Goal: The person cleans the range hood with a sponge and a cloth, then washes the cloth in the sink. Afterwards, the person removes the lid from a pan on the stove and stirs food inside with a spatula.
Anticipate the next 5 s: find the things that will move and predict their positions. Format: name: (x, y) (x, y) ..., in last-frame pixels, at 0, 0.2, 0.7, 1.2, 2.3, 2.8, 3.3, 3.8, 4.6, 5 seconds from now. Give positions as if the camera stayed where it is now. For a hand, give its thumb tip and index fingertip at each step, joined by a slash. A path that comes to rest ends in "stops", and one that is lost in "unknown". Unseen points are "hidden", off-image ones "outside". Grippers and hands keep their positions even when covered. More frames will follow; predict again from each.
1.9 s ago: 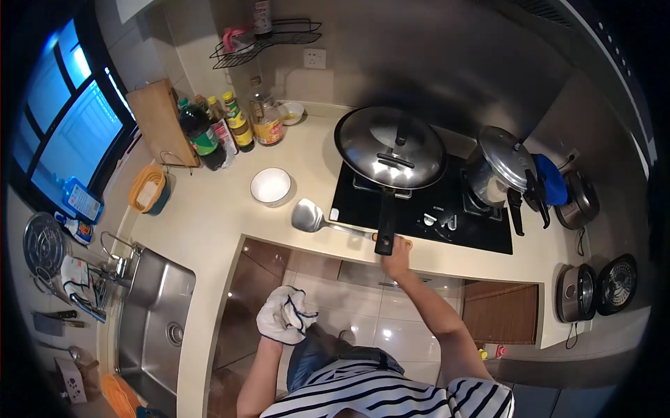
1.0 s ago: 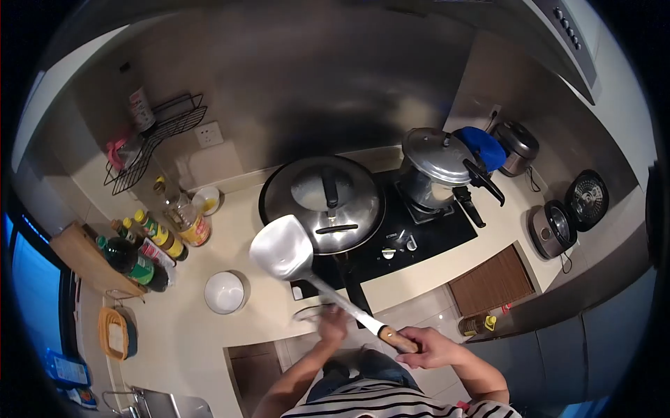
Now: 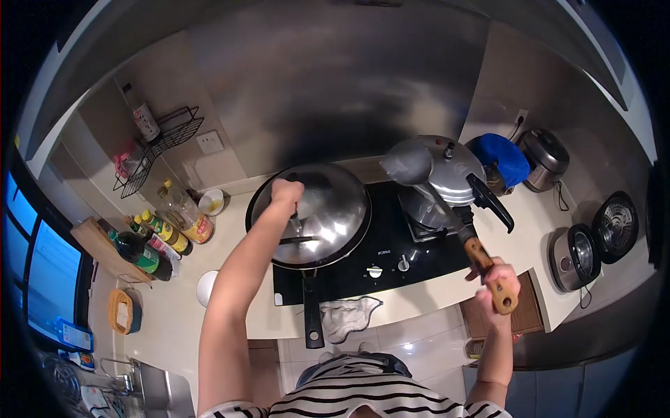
metal spatula with wooden handle: (445, 211) (447, 199) (364, 226) (338, 228) (360, 207) (344, 225) (328, 231) (334, 213) (444, 280) (391, 319)
steel wok lid with black handle: (309, 213) (305, 197) (291, 181) (256, 177) (244, 172) (231, 172) (227, 173) (234, 174) (309, 205) (309, 215)
left hand: (299, 188)/(298, 190) (280, 175)/(277, 180) (251, 179)/(249, 182) (219, 196)/(214, 200) (213, 194)/(207, 200) (204, 196)/(198, 203) (200, 198)/(196, 202) (206, 198)/(201, 203) (289, 175)/(287, 178) (306, 186)/(295, 184)
right hand: (473, 301)/(487, 276) (474, 250)/(480, 246) (387, 222)/(389, 217) (366, 223)/(367, 219) (376, 211)/(377, 202) (376, 221)/(376, 215) (361, 238)/(361, 230) (362, 264)/(354, 255) (495, 313)/(495, 303) (444, 334)/(443, 325)

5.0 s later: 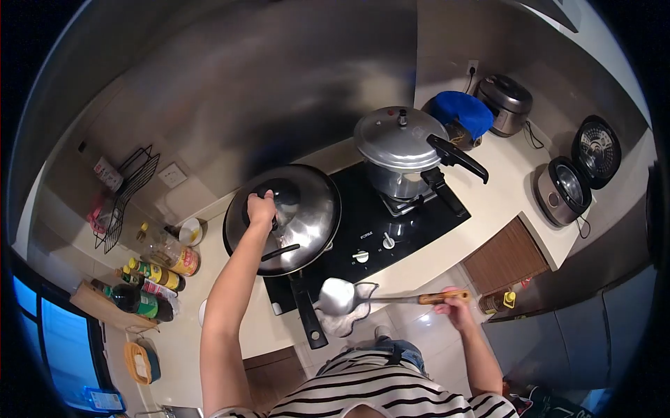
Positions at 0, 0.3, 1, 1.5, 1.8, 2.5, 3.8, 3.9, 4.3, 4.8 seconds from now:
metal spatula with wooden handle: (387, 300) (323, 321) (307, 320) (307, 321) (307, 321) (310, 321) (310, 321) (310, 321) (310, 318) (289, 323)
white cloth with dark trim: (348, 311) (348, 311) (348, 311) (348, 311) (348, 311) (348, 311) (348, 311) (348, 311) (347, 302) (374, 293)
left hand: (270, 191)/(259, 192) (262, 204)/(258, 200) (310, 349)/(310, 345) (324, 349)/(325, 346) (325, 348)/(326, 343) (327, 348)/(326, 343) (329, 344)/(328, 343) (331, 335)/(331, 331) (349, 315)/(350, 301) (326, 317)/(326, 304)
right hand: (446, 301)/(443, 291) (373, 312)/(366, 305) (364, 305)/(363, 308) (378, 309)/(379, 300) (381, 306)/(379, 301) (384, 275)/(381, 260) (368, 265)/(372, 263) (372, 278)/(374, 278) (373, 290)/(374, 287) (404, 265)/(402, 260)

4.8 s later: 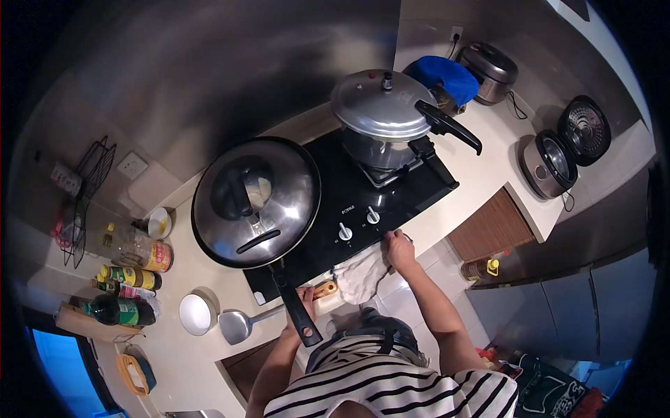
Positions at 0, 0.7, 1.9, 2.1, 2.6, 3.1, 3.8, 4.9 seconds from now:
white cloth with dark trim: (362, 274) (344, 261) (343, 254) (354, 263) (355, 261) (355, 265) (361, 269) (361, 269)
left hand: (313, 303)/(311, 289) (336, 285)/(337, 278) (347, 284)/(351, 272) (355, 289)/(362, 278) (349, 280)/(356, 269) (342, 291)/(345, 279) (292, 327)/(291, 321) (305, 323)/(304, 316)
right hand: (391, 241)/(389, 236) (346, 236)/(354, 226) (347, 239)/(354, 234) (367, 248)/(369, 243) (352, 241)/(353, 235) (365, 242)/(364, 234) (381, 249)/(380, 241) (381, 249)/(381, 242)

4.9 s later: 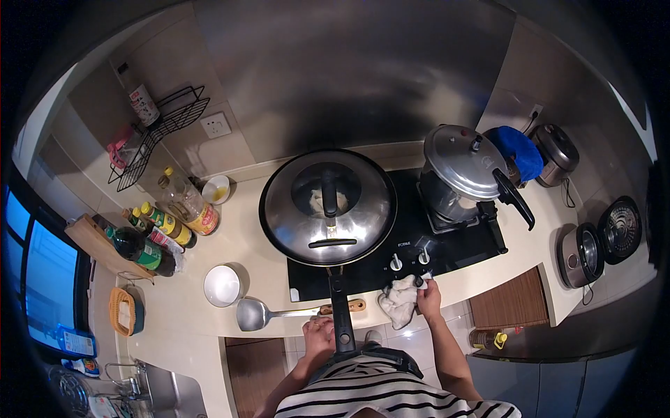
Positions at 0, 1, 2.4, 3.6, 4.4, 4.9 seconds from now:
steel wok lid with black handle: (329, 206) (329, 206) (329, 206) (329, 206) (332, 205) (330, 185)
right hand: (421, 289)/(423, 282) (421, 288)/(423, 284) (421, 286)/(423, 283) (393, 303)/(399, 298) stops

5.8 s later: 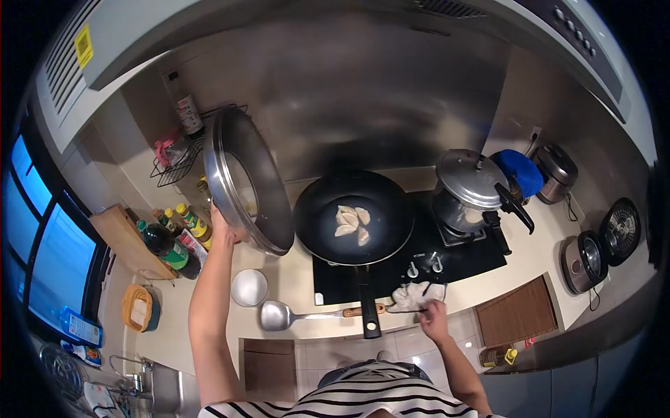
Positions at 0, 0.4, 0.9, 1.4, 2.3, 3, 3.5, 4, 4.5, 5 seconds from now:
metal spatula with wooden handle: (318, 316) (318, 316) (318, 316) (318, 316) (273, 364) (413, 205) (407, 214) (377, 218) (401, 190) (419, 208)
steel wok lid with black handle: (247, 181) (264, 207) (275, 204) (270, 201) stops
left hand: (229, 197)/(228, 192) (246, 220)/(241, 215) (253, 211)/(252, 212) (244, 234)/(241, 228) (314, 369)/(313, 366) (303, 354)/(302, 350) (281, 351)/(280, 347) (292, 347)/(291, 343) (292, 348)/(291, 344) (296, 341)/(295, 338)
right hand: (423, 317)/(425, 309) (438, 352)/(439, 347) (437, 381)/(439, 377) (394, 335)/(391, 327) (356, 389)/(336, 376) (447, 227)/(448, 218) (443, 216)/(443, 209) (417, 216)/(414, 210) (433, 200)/(432, 193) (448, 195)/(448, 190)

